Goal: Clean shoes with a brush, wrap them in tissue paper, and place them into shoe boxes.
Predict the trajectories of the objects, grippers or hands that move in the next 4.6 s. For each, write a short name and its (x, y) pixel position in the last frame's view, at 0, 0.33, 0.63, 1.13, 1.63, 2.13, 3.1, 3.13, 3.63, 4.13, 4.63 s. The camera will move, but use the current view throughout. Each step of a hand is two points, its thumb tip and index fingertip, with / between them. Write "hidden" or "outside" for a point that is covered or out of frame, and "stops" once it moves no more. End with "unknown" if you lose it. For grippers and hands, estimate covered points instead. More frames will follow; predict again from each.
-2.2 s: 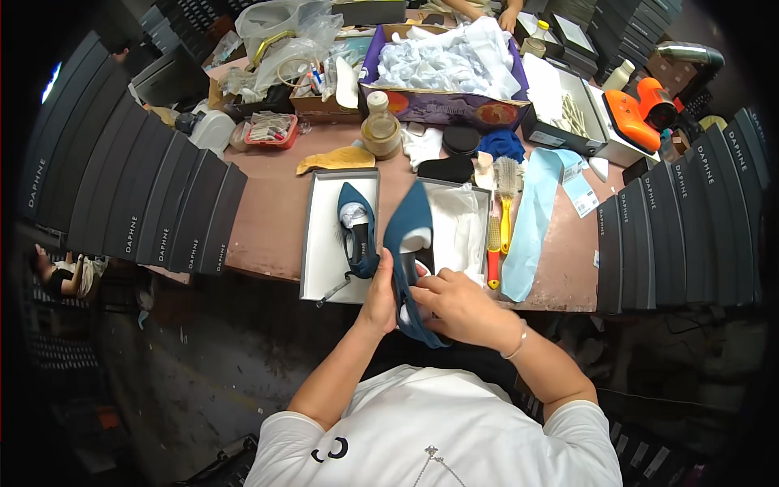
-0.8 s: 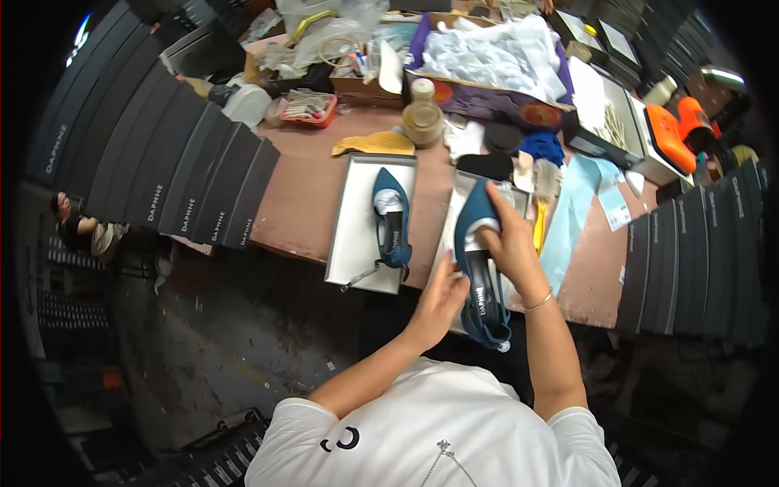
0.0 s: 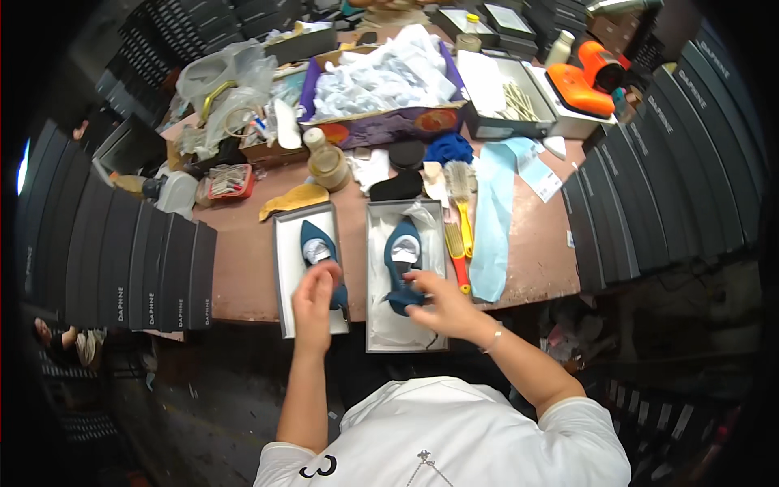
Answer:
teal high-heeled shoe: (404, 262) (411, 259) (368, 250) (390, 261) (423, 272) (406, 263) (366, 252) (362, 255) (401, 254) stops
teal high-heeled shoe: (320, 252) (320, 252) (320, 252) (320, 252) (320, 252) (320, 252) (320, 252) (320, 252) (318, 248) (313, 263) (352, 296)
large yellow brush: (461, 205) (461, 205) (461, 205) (495, 194) (443, 314) (428, 303) (425, 311) (435, 308) (494, 235) (442, 213) (385, 271)
left hand: (336, 276)/(340, 265) (375, 293)/(428, 282) (385, 257)/(397, 232) (414, 296)/(426, 279) (427, 333)/(433, 320) (407, 340)/(417, 324) (328, 226)/(380, 228) (324, 226)/(378, 227) (352, 279)/(319, 244) (322, 288)/(325, 267) (363, 329)/(366, 311)
right hand: (409, 313)/(410, 292) (454, 300)/(443, 275) (446, 275)/(442, 255) (480, 201)/(484, 195) (512, 231)/(491, 209) (492, 251)/(471, 227) (461, 322)/(446, 297) (460, 324)/(446, 301) (506, 267)/(507, 237) (454, 242)/(450, 208) (430, 282)/(400, 261)

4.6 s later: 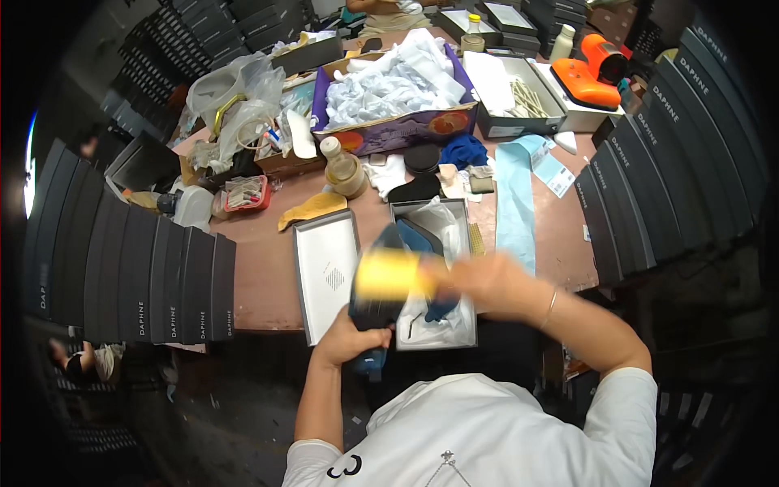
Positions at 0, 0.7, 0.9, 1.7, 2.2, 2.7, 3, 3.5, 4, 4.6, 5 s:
teal high-heeled shoe: (426, 247) (426, 247) (426, 247) (426, 247) (426, 247) (426, 247) (426, 247) (426, 247) (426, 247) (426, 247) (428, 263)
teal high-heeled shoe: (376, 302) (350, 297) (320, 290) (322, 264) (337, 263) (333, 283) (334, 284) (319, 281) (372, 285) (343, 267) (331, 286)
large yellow brush: (408, 276) (370, 275) (435, 289) (544, 222) (552, 216) stops
black oval sponge: (414, 190) (414, 190) (414, 190) (414, 190) (411, 197) (441, 145) (434, 149) (438, 206) (388, 298) (467, 223) (478, 266)
left hand: (388, 334)/(390, 316) (307, 270)/(366, 276) (274, 270)/(324, 262) (324, 280)/(297, 266) (334, 254)/(302, 232) (320, 273)/(311, 248) (318, 265)/(316, 250) (338, 291)/(300, 251) (386, 326)/(364, 271) (362, 285)/(335, 239) (440, 268)/(421, 259)
right hand: (453, 285)/(424, 265) (417, 295)/(384, 267) (463, 302)/(438, 279) (504, 223)/(504, 205) (424, 198)/(415, 188) (443, 145)/(442, 133) (434, 156)/(430, 138) (447, 184)/(426, 190) (406, 278)/(380, 256) (468, 223)/(467, 201) (479, 261)/(477, 246)

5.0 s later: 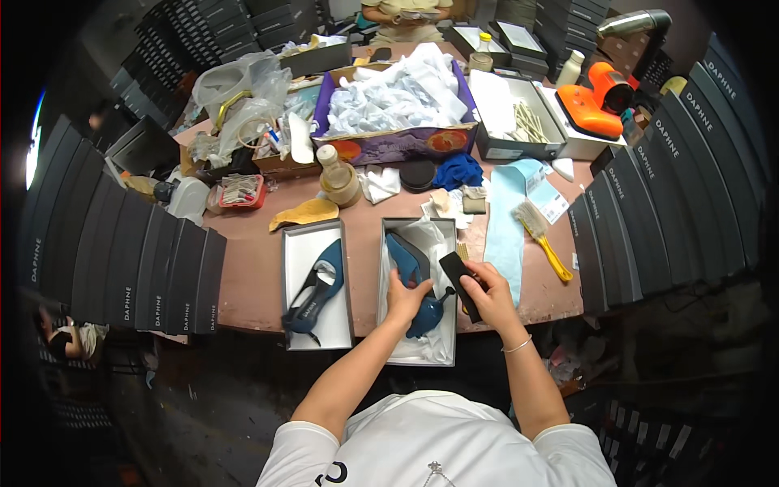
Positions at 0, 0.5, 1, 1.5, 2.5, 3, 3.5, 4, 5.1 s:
teal high-heeled shoe: (413, 278) (407, 300) (414, 306) (404, 308) (406, 255) (350, 265) (374, 288) (426, 276) (426, 278)
black oval sponge: (461, 284) (427, 251) (419, 271) (410, 282) (482, 257) stops
white paper shoe stuffing: hidden hidden hidden hidden (386, 225) (335, 240) (372, 265) (420, 249) (426, 283)
left hand: (425, 283)/(407, 272) (407, 341)/(410, 309) (402, 348)/(405, 323) (395, 343)/(407, 309) (379, 259)/(370, 240) (350, 257)/(364, 261) (362, 280)/(387, 286) (399, 289)/(410, 280) (434, 323)/(429, 292)
right hand: (462, 279)/(462, 264) (438, 278)/(426, 267) (447, 284)/(431, 273) (435, 289)/(422, 280) (455, 280)/(435, 255) (412, 381)/(395, 360) (421, 356)/(414, 322) (456, 338)/(451, 304) (431, 399)/(446, 314)

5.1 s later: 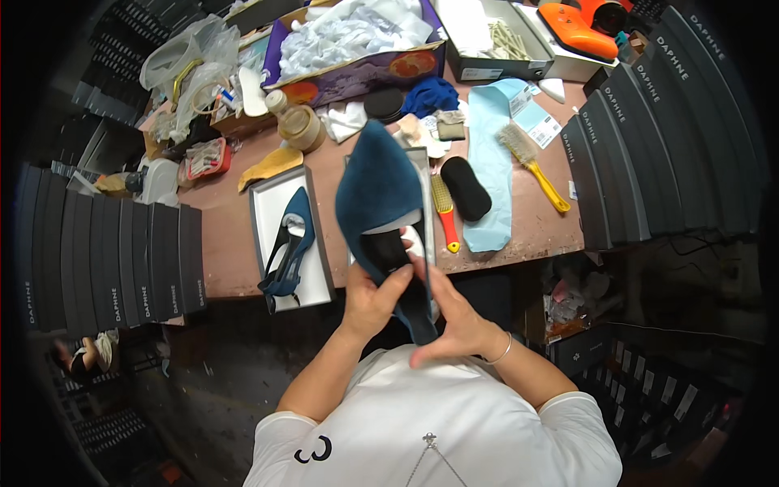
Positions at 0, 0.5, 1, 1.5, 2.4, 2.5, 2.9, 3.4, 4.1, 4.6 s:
teal high-heeled shoe: (386, 219) (320, 340) (337, 269) (349, 244) (249, 237) (263, 238) (293, 284) (550, 234) (500, 256) (438, 282)
black oval sponge: (466, 187) (466, 187) (467, 179) (510, 174) stops
small red and yellow brush: (446, 213) (446, 213) (446, 215) (406, 251) (477, 126) stops
white tissue shoe bag: (386, 224) (386, 224) (386, 224) (386, 224) (386, 224) (386, 224) (386, 224) (406, 244) (347, 111) (416, 179)
white paper shoe stuffing: (392, 224) hidden hidden hidden (222, 233) (233, 235) (290, 276) hidden hidden hidden
left hand: (406, 270)/(399, 234) (343, 267)/(383, 268) (336, 251)/(351, 243) (335, 232)/(343, 225) (281, 227)/(301, 216) (300, 230)/(318, 223) (340, 280)/(371, 271) (415, 277)/(416, 259) (308, 88)/(302, 74) (377, 219)/(374, 202)
right hand: (409, 358)/(416, 259) (392, 300)/(361, 259) (443, 218)/(449, 182) (420, 280)/(407, 232) (417, 261)/(421, 240) (384, 295)/(371, 267) (369, 350)/(342, 276) (531, 322)/(520, 263) (523, 390)/(490, 322) (488, 353)/(440, 276)

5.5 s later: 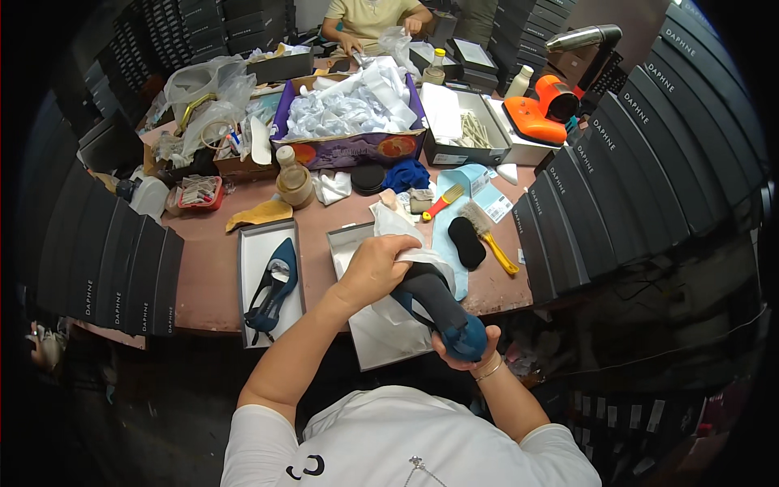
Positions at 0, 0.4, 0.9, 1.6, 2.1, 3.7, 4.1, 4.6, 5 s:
teal high-heeled shoe: (438, 302) (432, 302) (390, 257) (468, 291) (500, 262) (445, 253) stops
teal high-heeled shoe: (273, 287) (273, 287) (273, 287) (273, 287) (273, 287) (273, 287) (286, 286) (325, 321) (336, 283)
white tissue shoe bag: (408, 250) (410, 257) (390, 257) (463, 294) (494, 265) (441, 254) stops
white tissue shoe bag: (380, 323) hidden hidden (384, 272) (307, 179) (162, 362) (201, 344) (210, 310) (249, 262)
left hand: (406, 260)/(416, 246) (423, 322)/(440, 296) (413, 372)/(434, 346) (408, 344)/(395, 292) (246, 212)/(237, 207) (150, 388)/(141, 380) (197, 343)/(192, 341) (217, 277)/(215, 268) (245, 290)/(243, 275)
right hand: (500, 326)/(436, 330) (453, 305)/(417, 302) (378, 280)/(376, 256) (498, 288)/(484, 272) (503, 292)/(503, 264) (297, 332)/(296, 291) (292, 327)/(308, 307) (397, 317)/(353, 302) (401, 263)/(366, 264)

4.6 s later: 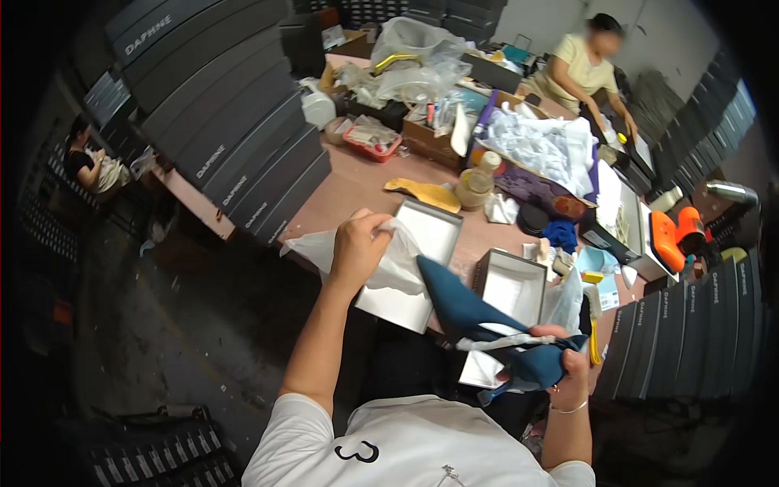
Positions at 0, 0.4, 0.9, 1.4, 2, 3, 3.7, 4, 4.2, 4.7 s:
teal high-heeled shoe: (566, 304) (566, 304) (566, 304) (566, 304) (566, 304) (566, 304) (560, 306) (558, 306) (557, 307) (674, 300)
teal high-heeled shoe: (499, 331) (491, 299) (513, 308) (566, 307) (621, 333) stops
white tissue shoe bag: (566, 304) (566, 304) (566, 304) (566, 304) (566, 304) (566, 304) (559, 304) (556, 304) (555, 304) (662, 295)
white tissue shoe bag: (371, 258) (454, 243) (475, 255) (573, 314) (619, 330) stops
translucent wrapping sheet: (511, 292) (511, 292) (511, 292) (511, 292) (499, 322) (503, 306) (500, 298) (527, 308) (499, 310) (505, 314)
left hand: (388, 230)/(389, 220) (418, 260)/(424, 246) (488, 305)/(504, 286) (535, 417)/(569, 411) (487, 356)/(491, 343) (361, 297)/(357, 285) (447, 323)/(450, 303) (492, 337)/(505, 312) (487, 350)/(499, 330) (540, 382)/(558, 359)
right hand: (571, 357)/(527, 327) (549, 312)/(524, 297) (554, 318)/(528, 304) (528, 340)/(540, 318) (559, 372)/(566, 353) (583, 330)/(579, 323) (593, 328)/(591, 323) (603, 331)/(601, 321) (547, 338)/(562, 327) (675, 330)/(667, 308)

